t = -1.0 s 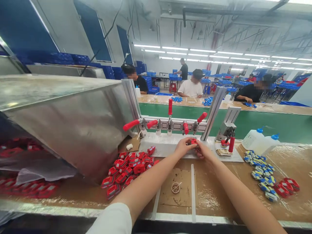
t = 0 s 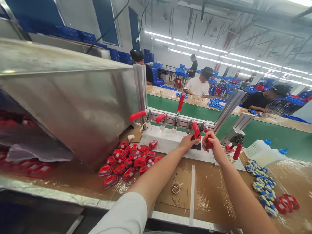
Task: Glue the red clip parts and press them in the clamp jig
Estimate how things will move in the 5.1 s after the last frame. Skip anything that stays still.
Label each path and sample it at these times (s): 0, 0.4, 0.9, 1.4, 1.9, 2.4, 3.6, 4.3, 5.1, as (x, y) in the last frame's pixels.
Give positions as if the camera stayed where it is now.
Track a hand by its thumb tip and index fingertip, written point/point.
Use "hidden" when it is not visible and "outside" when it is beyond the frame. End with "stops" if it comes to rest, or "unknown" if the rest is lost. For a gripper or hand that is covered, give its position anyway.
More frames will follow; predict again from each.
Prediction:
red plastic clip shell: hidden hidden hidden hidden hidden (185, 152) (186, 162) stops
thin wooden glue stick: (178, 187) (178, 187) (178, 187) (178, 187) (178, 187) (178, 185) (190, 158) (191, 161) (185, 174)
red toggle clamp handle: (209, 138) (205, 142) (204, 141) (202, 140) stops
left hand: (199, 140)/(197, 136) (199, 140)/(198, 136) (200, 139)/(198, 135) (199, 139)/(198, 136) (159, 147)/(157, 147) (191, 157)/(190, 154) (190, 169)/(189, 162) (189, 167)/(188, 160) (188, 167)/(189, 160)

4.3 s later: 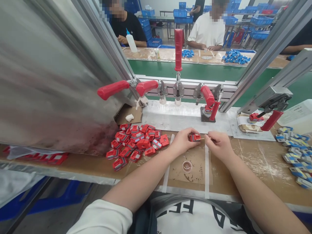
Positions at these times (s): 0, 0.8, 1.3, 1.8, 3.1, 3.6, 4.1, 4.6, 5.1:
red plastic clip shell: (195, 137) (195, 137) (195, 137) (195, 137) (197, 128) (204, 135) (200, 138) (203, 145) (225, 149)
blue and cream clip insert: hidden hidden hidden hidden hidden (306, 186) (231, 148) (211, 144) (233, 150)
thin wooden glue stick: (202, 138) (196, 154) (201, 136) (203, 138) (189, 162) stops
left hand: (200, 143)/(199, 136) (199, 143)/(200, 136) (199, 143)/(200, 136) (198, 142)/(199, 136) (203, 131)/(198, 126) (204, 139)/(202, 122) (205, 148)/(202, 134) (201, 146)/(204, 143) (225, 152)/(228, 149)
right hand: (205, 137)/(216, 145) (197, 149)/(210, 156) (204, 134)/(211, 142) (207, 134)/(214, 142) (311, 179)/(309, 179) (298, 185)/(299, 180) (235, 145)/(230, 137) (212, 134)/(208, 133) (244, 137)/(228, 131)

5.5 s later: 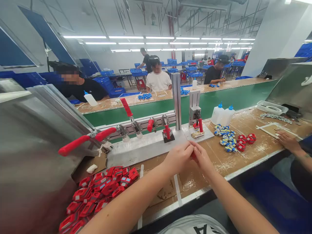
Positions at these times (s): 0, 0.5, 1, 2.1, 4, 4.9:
red plastic clip shell: (193, 156) (202, 143) (191, 127) (195, 124) stops
left hand: (194, 153)/(192, 154) (205, 149)/(204, 144) (192, 130)/(190, 126) (198, 127)/(195, 125) (148, 163)/(148, 160) (151, 151)/(157, 158)
right hand: (192, 148)/(187, 144) (200, 139)/(196, 140) (207, 119)/(206, 121) (199, 129)/(196, 128) (156, 170)/(160, 168) (158, 183)/(165, 181)

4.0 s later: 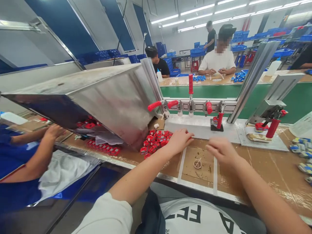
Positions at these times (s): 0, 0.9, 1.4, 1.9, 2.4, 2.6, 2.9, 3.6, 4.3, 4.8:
thin wooden glue stick: (199, 162) (197, 162) (206, 138) (206, 139) (200, 157) (199, 162) (198, 161) (205, 141) (205, 142) (199, 158)
left hand: (194, 140)/(194, 138) (199, 130)/(202, 140) (202, 133)/(203, 142) (201, 133)/(203, 142) (201, 129)/(203, 138) (200, 131)/(203, 138) (199, 132)/(203, 139) (202, 135)/(204, 142) (201, 133)/(203, 140) (199, 132)/(202, 139)
right hand: (203, 150)/(205, 150) (200, 161)/(208, 163) (212, 136)/(218, 145) (211, 137)/(218, 146) (203, 155)/(213, 159) (201, 160)/(209, 164) (200, 160)/(209, 163) (209, 138)/(215, 146) (209, 140)/(216, 147) (202, 153)/(210, 160)

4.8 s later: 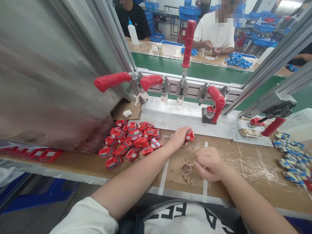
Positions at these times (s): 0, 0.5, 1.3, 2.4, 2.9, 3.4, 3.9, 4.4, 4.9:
red plastic clip shell: (189, 136) (195, 130) (196, 135) (207, 139) (218, 139) (207, 119) (213, 109) stops
blue and cream clip insert: hidden hidden (278, 159) (209, 133) hidden hidden hidden hidden hidden
red toggle clamp handle: (218, 112) (218, 112) (218, 112) (218, 112) (218, 112) (226, 114) (243, 107) (234, 114) (225, 117)
left hand: (190, 127)/(192, 136) (191, 123)/(197, 128) (193, 127)/(200, 130) (214, 146)/(208, 132) (218, 145)/(219, 135) (209, 121)/(206, 116) (213, 111)/(211, 107) stops
right hand: (195, 160)/(205, 170) (276, 150)/(278, 151) (271, 158)/(271, 157) (208, 142)/(211, 131) (218, 138)/(212, 136) (243, 109)/(235, 116) (261, 101)/(244, 97) (243, 116)/(234, 109) (225, 115)/(219, 118)

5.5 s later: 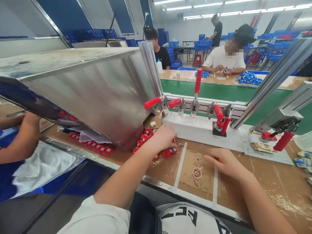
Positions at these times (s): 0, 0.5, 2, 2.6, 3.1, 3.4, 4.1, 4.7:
red plastic clip shell: hidden (189, 147) (205, 151) (203, 150) (203, 151) (203, 151) (203, 151) (203, 149)
thin wooden glue stick: (199, 170) (198, 170) (209, 149) (203, 165) (202, 165) (209, 151) (210, 150) (198, 169)
left hand: (180, 146)/(176, 143) (191, 150)/(192, 148) (209, 159)/(212, 150) (205, 158)/(212, 150) (205, 159)/(211, 150) (205, 158)/(211, 150) (205, 158)/(211, 151) (208, 155)/(210, 147)
right hand: (206, 155)/(216, 163) (199, 169)/(205, 175) (213, 146)/(222, 155) (207, 161)/(220, 168) (205, 160)/(218, 168) (213, 147)/(224, 157) (214, 147)/(225, 156) (196, 171)/(207, 175)

